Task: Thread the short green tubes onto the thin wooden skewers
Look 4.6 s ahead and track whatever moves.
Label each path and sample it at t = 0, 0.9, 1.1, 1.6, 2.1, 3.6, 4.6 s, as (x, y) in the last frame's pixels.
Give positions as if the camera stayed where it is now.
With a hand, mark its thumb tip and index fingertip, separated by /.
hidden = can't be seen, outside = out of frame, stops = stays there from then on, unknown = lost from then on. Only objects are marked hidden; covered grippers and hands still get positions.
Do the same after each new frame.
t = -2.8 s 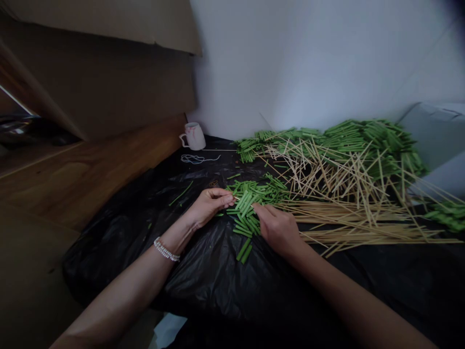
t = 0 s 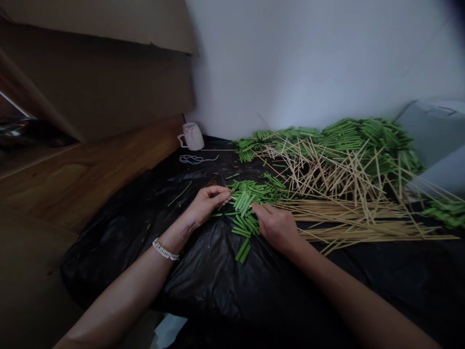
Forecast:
left hand: (231, 195)/(231, 193) (232, 195)/(233, 194) (232, 195)/(232, 193) (231, 196)/(230, 195) (233, 197)/(232, 196) (223, 205)/(220, 206) (229, 193)/(231, 190)

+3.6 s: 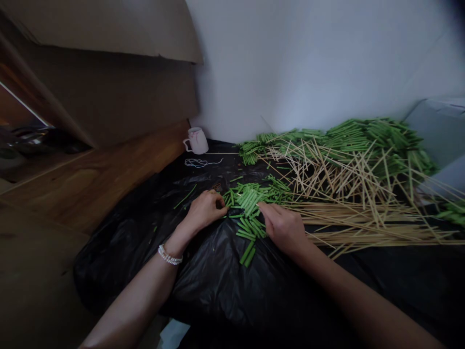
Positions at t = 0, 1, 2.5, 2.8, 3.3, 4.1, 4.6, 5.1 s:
wooden skewer with green tubes: (251, 201) (249, 204) (248, 204) (249, 197) (245, 179) hidden hidden hidden
left hand: (228, 208)/(225, 208) (233, 196)/(236, 193) (240, 202)/(241, 202) (235, 196)/(235, 198) (215, 180)/(211, 180) (216, 180)/(221, 179) (221, 184)/(226, 182) (223, 186)/(228, 183)
right hand: (267, 213)/(258, 205) (265, 214)/(256, 207) (265, 214)/(256, 207) (269, 210)/(259, 200) (293, 190)/(283, 179) (321, 166)/(310, 172) (296, 181)/(290, 186) (303, 204)/(297, 209)

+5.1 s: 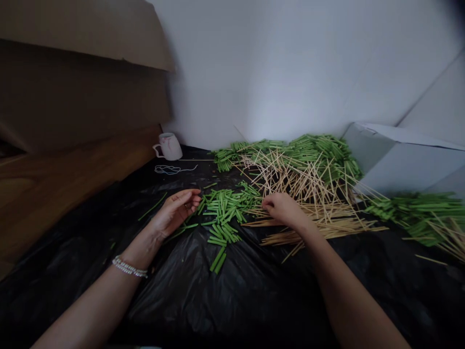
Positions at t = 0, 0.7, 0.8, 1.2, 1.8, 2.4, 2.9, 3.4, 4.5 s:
wooden skewer with green tubes: hidden hidden hidden hidden hidden (251, 218) (242, 219) (237, 221) (231, 227)
pile of short green tubes: (226, 210) (226, 210) (226, 210) (226, 210) (226, 210) (226, 210) (214, 209) stops
left hand: (193, 195)/(199, 192) (194, 195)/(199, 192) (194, 194)/(200, 192) (195, 195)/(200, 192) (197, 196)/(202, 193) (212, 211)/(214, 211) (221, 260)/(241, 222) (214, 219)/(222, 217) (208, 209)/(212, 208)
right hand: (270, 209)/(265, 214) (280, 216)/(275, 218) (283, 208)/(278, 209) (304, 213)/(300, 214) (298, 226)/(294, 229) (257, 219)/(255, 222) (249, 223)/(240, 217) (247, 226)/(237, 224) (245, 233)/(231, 227)

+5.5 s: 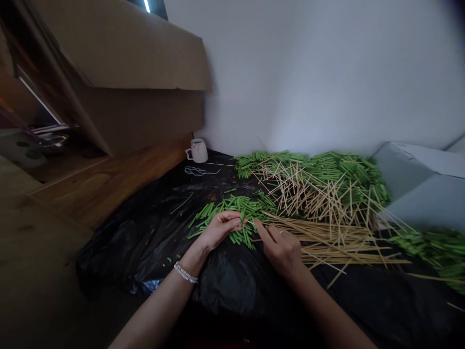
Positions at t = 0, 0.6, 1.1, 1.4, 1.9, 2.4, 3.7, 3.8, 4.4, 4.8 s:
left hand: (242, 221)/(243, 218) (242, 222)/(242, 217) (243, 223)/(243, 219) (245, 225)/(245, 220) (237, 216)/(236, 214) (237, 218)/(236, 217) (236, 211)/(236, 207) stops
right hand: (266, 232)/(255, 219) (266, 233)/(255, 223) (264, 234)/(254, 223) (263, 235)/(254, 224) (267, 235)/(259, 225) (265, 237)/(256, 228) (266, 231)/(259, 222) stops

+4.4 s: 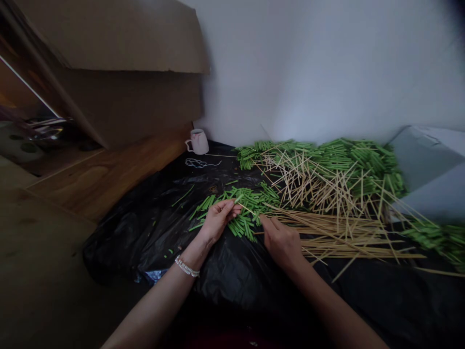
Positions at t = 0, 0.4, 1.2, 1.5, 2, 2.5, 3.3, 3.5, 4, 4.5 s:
left hand: (235, 203)/(238, 202) (236, 203)/(238, 202) (238, 206)/(238, 206) (246, 215)/(246, 216) (243, 211)/(244, 211) (244, 218)/(246, 218) (236, 205)/(238, 204) (235, 204)/(236, 204) (235, 205)/(236, 204) (238, 208)/(238, 206)

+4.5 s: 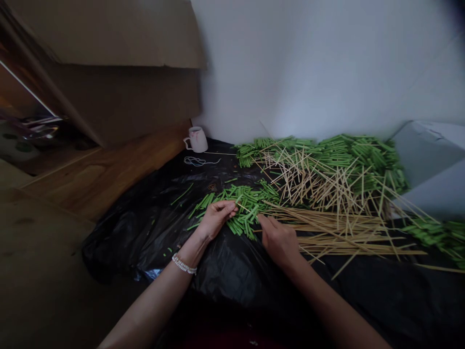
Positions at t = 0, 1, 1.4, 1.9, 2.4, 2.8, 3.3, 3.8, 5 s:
wooden skewer with green tubes: (250, 212) (250, 213) (259, 207) (257, 206) (251, 211) (249, 212) (249, 213) (250, 213) (255, 207)
left hand: (237, 206)/(237, 204) (244, 211)/(245, 212) (247, 218)/(246, 216) (248, 221)/(246, 222) (233, 202)/(235, 201) (233, 203)/(235, 202) (236, 204)/(237, 205) (237, 205)/(236, 205) (239, 210)/(241, 209)
right hand: (266, 225)/(257, 216) (262, 224)/(254, 216) (270, 218)/(264, 208) (269, 218)/(262, 210) (265, 222)/(258, 214) (264, 224)/(256, 216) (263, 225)/(256, 217) (263, 225)/(255, 217) (268, 219)/(262, 211)

